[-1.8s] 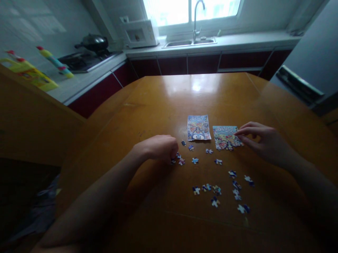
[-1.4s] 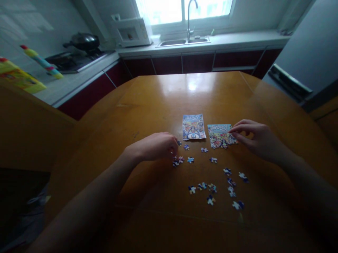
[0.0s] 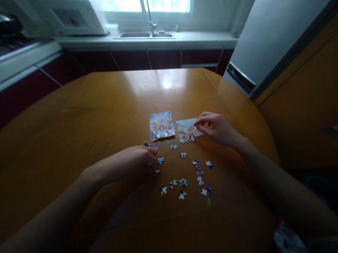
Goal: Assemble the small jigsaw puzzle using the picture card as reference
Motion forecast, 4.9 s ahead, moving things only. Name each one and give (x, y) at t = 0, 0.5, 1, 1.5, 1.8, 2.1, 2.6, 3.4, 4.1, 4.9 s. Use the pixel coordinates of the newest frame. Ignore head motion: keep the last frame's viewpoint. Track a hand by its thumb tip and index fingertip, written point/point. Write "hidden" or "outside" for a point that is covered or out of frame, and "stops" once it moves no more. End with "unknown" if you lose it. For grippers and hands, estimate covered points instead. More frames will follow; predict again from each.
blue and white puzzle piece: hidden (158, 172) (158, 172) (158, 172) (158, 172) (158, 172) (164, 168) (173, 163) (173, 154) (174, 159)
right hand: (197, 127)/(195, 129) (197, 143)/(195, 145) (199, 155)/(200, 158) (193, 152)/(194, 155) (193, 150)/(193, 155) (193, 150)/(192, 154) (192, 150)/(192, 154) (175, 162)/(174, 162) (175, 157)/(174, 155) (178, 161)/(173, 160)

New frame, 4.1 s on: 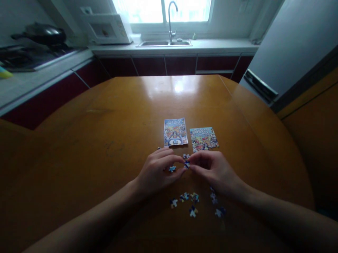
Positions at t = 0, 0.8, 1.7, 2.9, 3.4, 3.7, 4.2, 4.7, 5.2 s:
blue and white puzzle piece: (187, 164) (188, 170) (187, 165) (188, 168) (215, 144) (213, 149) stops
left hand: (184, 166)/(183, 165) (186, 174)/(186, 165) (183, 168)/(184, 165) (184, 171)/(185, 164) (178, 165)/(184, 161) (174, 165)/(182, 160) stops
right hand: (189, 168)/(188, 166) (191, 172)/(187, 170) (193, 171)/(191, 168) (192, 172)/(188, 166) (218, 147)/(217, 143) (214, 151)/(213, 147) stops

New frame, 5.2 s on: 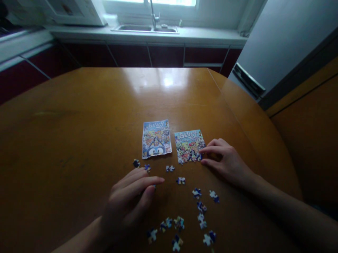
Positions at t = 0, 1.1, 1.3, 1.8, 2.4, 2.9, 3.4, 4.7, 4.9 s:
blue and white puzzle piece: (200, 157) (200, 161) (200, 160) (199, 158) (198, 158) (200, 158) (200, 159) (203, 178) (203, 178)
left hand: (150, 187)/(162, 183) (149, 186)/(162, 184) (149, 188)/(161, 186) (150, 186)/(162, 186) (150, 187)/(162, 187) (151, 186)/(162, 187) (150, 186)/(161, 186) (148, 180)/(157, 182) (147, 180)/(157, 182)
right hand: (203, 161)/(200, 155) (202, 155)/(197, 156) (202, 164)/(203, 162) (203, 161)/(202, 159) (202, 160)/(199, 159) (203, 161)/(201, 159) (204, 160)/(201, 159) (219, 196)/(214, 204) (218, 197)/(217, 202)

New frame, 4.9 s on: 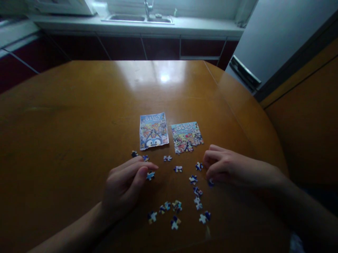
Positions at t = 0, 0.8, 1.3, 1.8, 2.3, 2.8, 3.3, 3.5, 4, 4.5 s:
white and navy puzzle piece: (211, 182) (205, 177) (197, 147) stops
right hand: (212, 182)/(211, 186) (209, 178)/(209, 177) (199, 148)/(199, 148) (199, 149)/(198, 148) (199, 149)/(197, 149) (198, 150)/(196, 150) (202, 144)/(199, 144) (202, 144)/(200, 145) (199, 149)/(196, 147) (199, 150)/(196, 148)

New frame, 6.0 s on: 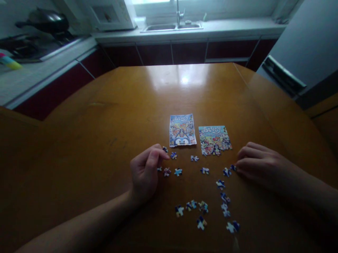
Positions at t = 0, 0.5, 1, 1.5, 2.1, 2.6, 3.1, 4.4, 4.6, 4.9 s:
light blue multicolored puzzle piece: (191, 204) (191, 204) (191, 204) (191, 204) (197, 192) (201, 188) (223, 150) stops
left hand: (156, 150)/(166, 161) (154, 142)/(157, 157) (194, 189)/(198, 187) (189, 211)/(187, 205) (189, 190)/(192, 192) (196, 190)/(198, 185) (187, 180)/(197, 167) (185, 175)/(195, 169) (186, 176)/(196, 171) (186, 176)/(197, 171)
right hand: (240, 168)/(238, 171) (241, 158)/(234, 157) (239, 156)/(232, 156) (237, 158)/(231, 158) (216, 187)/(215, 187) (208, 192)/(207, 193) (229, 153)/(226, 155) (241, 146)/(230, 150) (235, 151)/(225, 154) (235, 151)/(225, 154)

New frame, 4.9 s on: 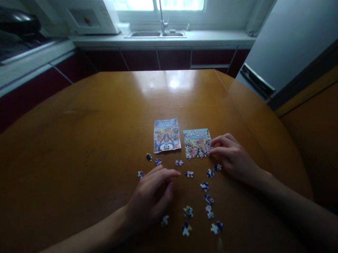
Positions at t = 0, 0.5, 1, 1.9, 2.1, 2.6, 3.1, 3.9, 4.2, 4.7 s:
teal and yellow multicolored puzzle piece: (188, 212) (188, 212) (188, 212) (188, 212) (188, 212) (188, 209) (194, 196) (212, 154) stops
left hand: (170, 183)/(179, 177) (170, 182)/(180, 178) (169, 182)/(179, 178) (159, 168)/(168, 162) (161, 168)/(168, 162) (162, 169)/(169, 163) (163, 169)/(169, 164) (162, 169)/(170, 171) stops
right hand: (218, 153)/(209, 157) (222, 144)/(214, 149) (220, 149)/(209, 155) (218, 148)/(213, 149) (208, 177)/(203, 176) (191, 213)/(192, 213) (196, 200)/(197, 197) (213, 156)/(215, 154) (215, 156)/(215, 154) (228, 152)/(216, 153)

